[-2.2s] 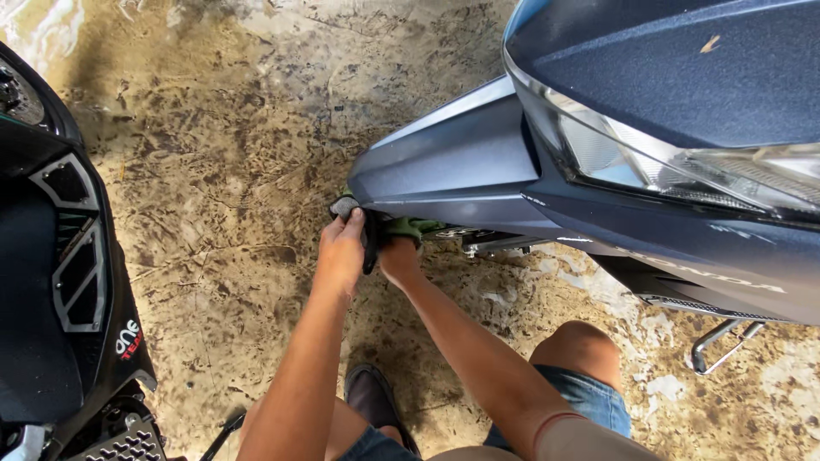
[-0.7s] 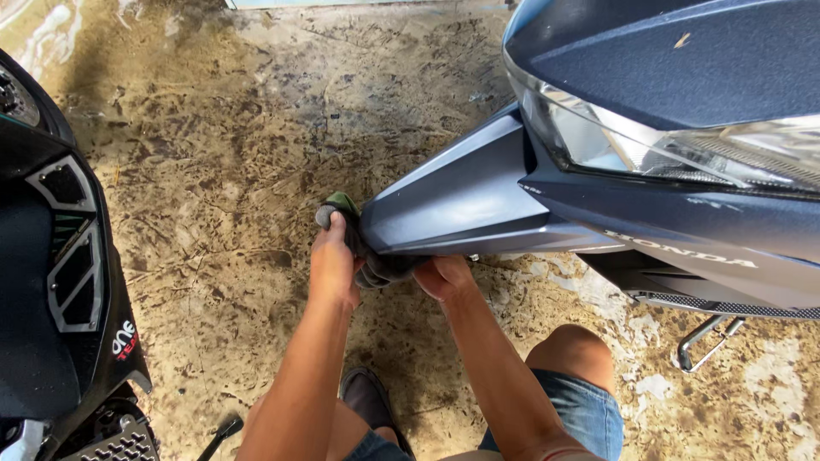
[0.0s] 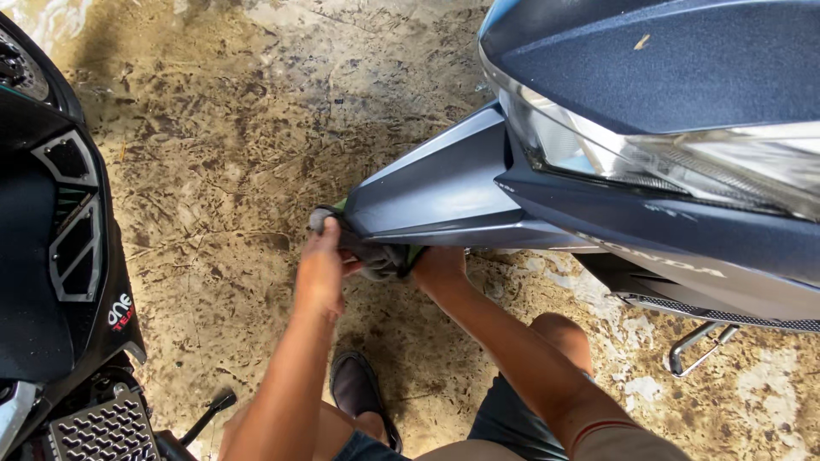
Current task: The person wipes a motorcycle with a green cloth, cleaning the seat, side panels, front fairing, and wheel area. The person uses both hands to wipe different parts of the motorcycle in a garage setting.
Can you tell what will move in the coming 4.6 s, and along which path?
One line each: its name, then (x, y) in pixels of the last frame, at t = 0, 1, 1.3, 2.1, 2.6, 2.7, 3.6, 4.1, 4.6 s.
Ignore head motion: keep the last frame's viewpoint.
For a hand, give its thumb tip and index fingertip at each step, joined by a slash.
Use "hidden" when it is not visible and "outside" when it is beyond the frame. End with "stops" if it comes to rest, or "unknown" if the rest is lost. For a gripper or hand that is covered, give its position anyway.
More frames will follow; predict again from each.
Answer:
gray and green cloth: (366, 248) (354, 258) (335, 266) (367, 272) (464, 281) (462, 286) (522, 301) (499, 295) (437, 282)
left hand: (329, 221)/(344, 227) (318, 243)/(337, 240) (245, 247)/(278, 234) (314, 252)/(347, 252) (381, 262)/(409, 265) (387, 265)/(411, 266) (515, 310)/(528, 314) (491, 302)/(510, 301) (426, 277)/(451, 277)
right hand: (415, 253)/(418, 244) (391, 283)/(398, 282) (384, 272)/(390, 274) (377, 248)/(351, 253) (509, 236)/(466, 232) (496, 241)/(452, 233) (533, 227)/(547, 218) (471, 267)/(485, 255) (397, 281)/(401, 266)

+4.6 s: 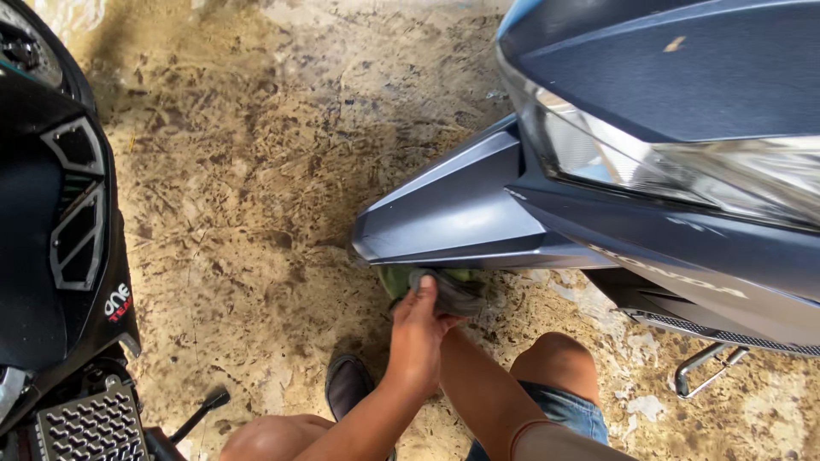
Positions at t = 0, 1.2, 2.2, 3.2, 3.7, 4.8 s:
gray and green cloth: (436, 287) (350, 250) (515, 279) (514, 267) (500, 284) (481, 350)
left hand: (424, 280)/(449, 282) (214, 148)/(257, 116) (515, 191)/(537, 180) (583, 76)/(596, 75) (511, 171)/(524, 177) (547, 238)/(575, 218)
right hand: (396, 285)/(401, 270) (466, 342)/(450, 329) (596, 329)/(584, 333) (582, 307)/(574, 328) (582, 307)/(586, 330) (491, 382)/(494, 384)

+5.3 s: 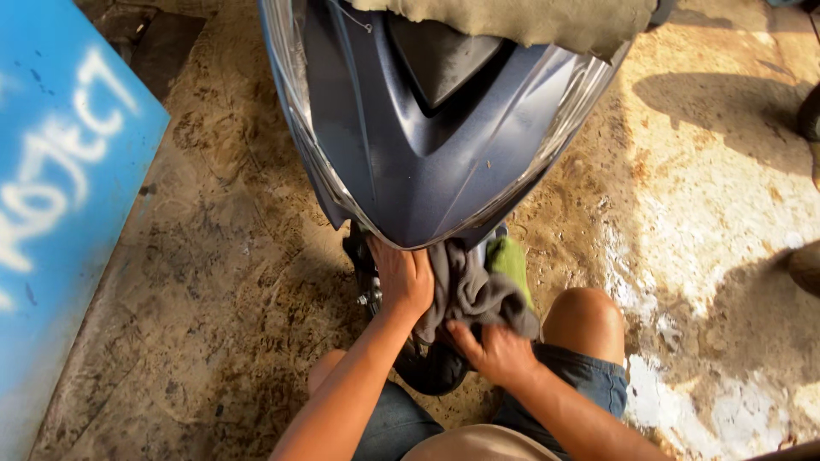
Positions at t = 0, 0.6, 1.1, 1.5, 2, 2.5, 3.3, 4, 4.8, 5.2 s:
gray and green cloth: (477, 289) (465, 279) (463, 277) (455, 163) (458, 165) (414, 192) (401, 166) (469, 262) (497, 319) (401, 272)
left hand: (417, 230)/(397, 202) (407, 228)/(401, 202) (449, 302)/(422, 263) (416, 201)/(353, 150) (385, 186)/(333, 116) (389, 188)/(330, 107) (385, 172)/(320, 84) (445, 275)/(409, 214) (465, 309)/(445, 271) (396, 259)/(391, 241)
right hand: (450, 317)/(471, 303) (461, 303)/(466, 297) (463, 309)/(456, 289) (441, 207)/(442, 161) (435, 210)/(437, 155) (398, 245)/(398, 183) (383, 231)/(388, 171) (464, 272)/(476, 241) (503, 342)/(513, 327) (391, 293)/(396, 293)

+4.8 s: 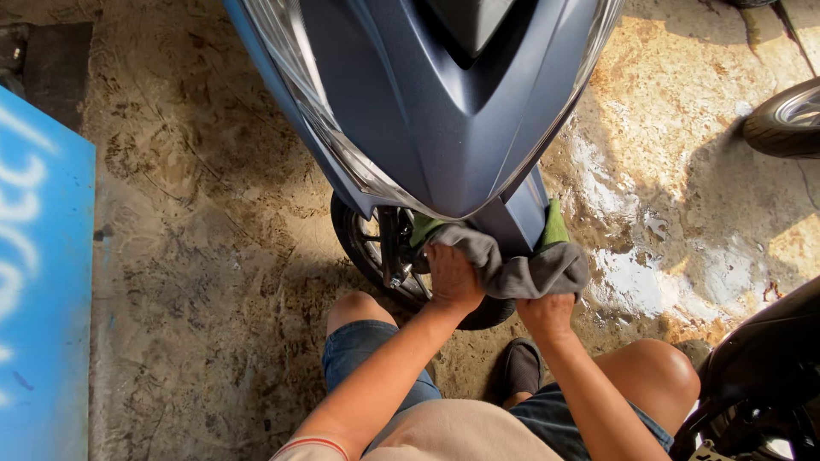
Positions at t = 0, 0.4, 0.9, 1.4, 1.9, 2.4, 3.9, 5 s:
gray and green cloth: (506, 260) (399, 241) (392, 251) (403, 256) (413, 288) (465, 302) (446, 344) (336, 241)
left hand: (472, 260)/(444, 229) (391, 230)/(380, 213) (385, 246)/(388, 244) (385, 267)/(381, 262) (400, 276)/(401, 273) (452, 275)/(429, 260) (455, 306)/(452, 307) (322, 263)/(317, 255)
right hand: (517, 279)/(522, 263) (395, 265)/(399, 263) (391, 282)/(394, 273) (420, 277)/(417, 260) (435, 313)/(431, 303) (472, 326)/(486, 312) (429, 329)/(432, 329) (351, 239)/(359, 209)

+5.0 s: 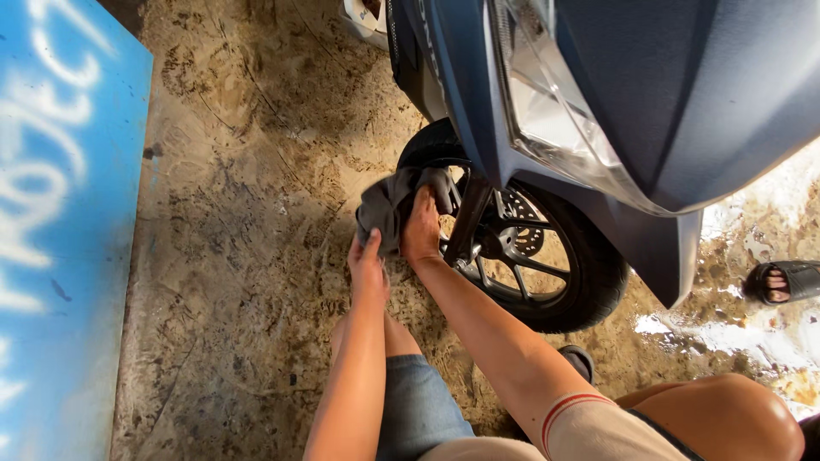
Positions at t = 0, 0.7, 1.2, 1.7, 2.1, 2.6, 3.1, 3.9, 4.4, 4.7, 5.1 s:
gray and green cloth: (395, 205) (398, 251) (395, 254) (400, 256) (369, 256) (391, 261) (395, 200) (430, 234) (511, 220) (469, 191) (473, 187)
left hand: (376, 227)/(370, 217) (377, 234)/(377, 233) (374, 242)/(375, 240) (370, 245)/(373, 239) (321, 238)/(336, 226) (368, 236)/(364, 235) (384, 222)/(384, 210) (385, 225)/(389, 211) (473, 211)/(483, 196) (449, 181)/(456, 163) (451, 184)/(460, 180)
right hand: (412, 206)/(427, 173) (425, 261)/(423, 238) (425, 263)/(419, 236) (426, 265)/(426, 245) (406, 281)/(407, 275) (414, 237)/(405, 239) (407, 170)/(425, 162) (477, 241)/(479, 232) (530, 251)/(541, 243) (465, 220)/(484, 193) (475, 210)/(491, 196)

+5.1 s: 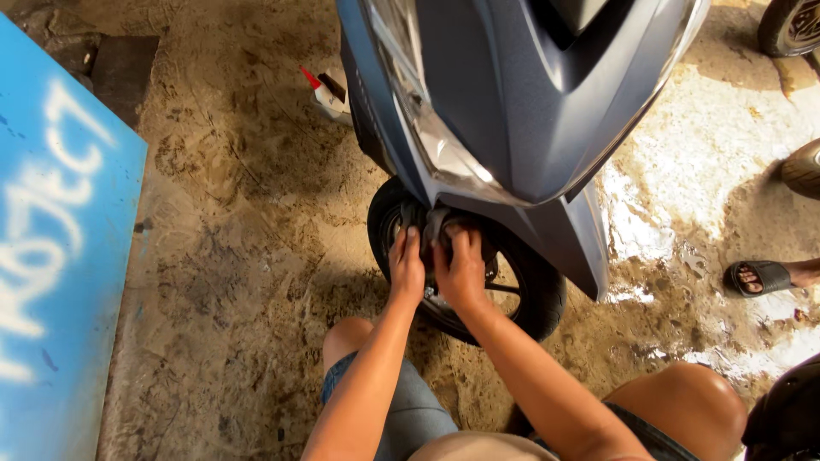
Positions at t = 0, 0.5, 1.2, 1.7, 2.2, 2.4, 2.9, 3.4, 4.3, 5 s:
gray and green cloth: (432, 230) (434, 227) (445, 247) (386, 233) (429, 241) (459, 287) (553, 191) (502, 27) (499, 78) (562, 54)
left hand: (413, 230)/(421, 226) (416, 223)/(418, 215) (377, 202)/(392, 183) (352, 119)/(370, 92) (383, 144)/(394, 119) (385, 189)/(397, 163) (461, 212)/(388, 131) (473, 31)/outside outside unknown
right hand: (435, 250)/(447, 236) (443, 243)/(451, 230) (505, 265)/(495, 252) (426, 243)/(420, 225) (425, 255)/(415, 237) (480, 300)/(461, 267) (714, 247)/(672, 169) (528, 51)/outside (542, 63)/outside outside

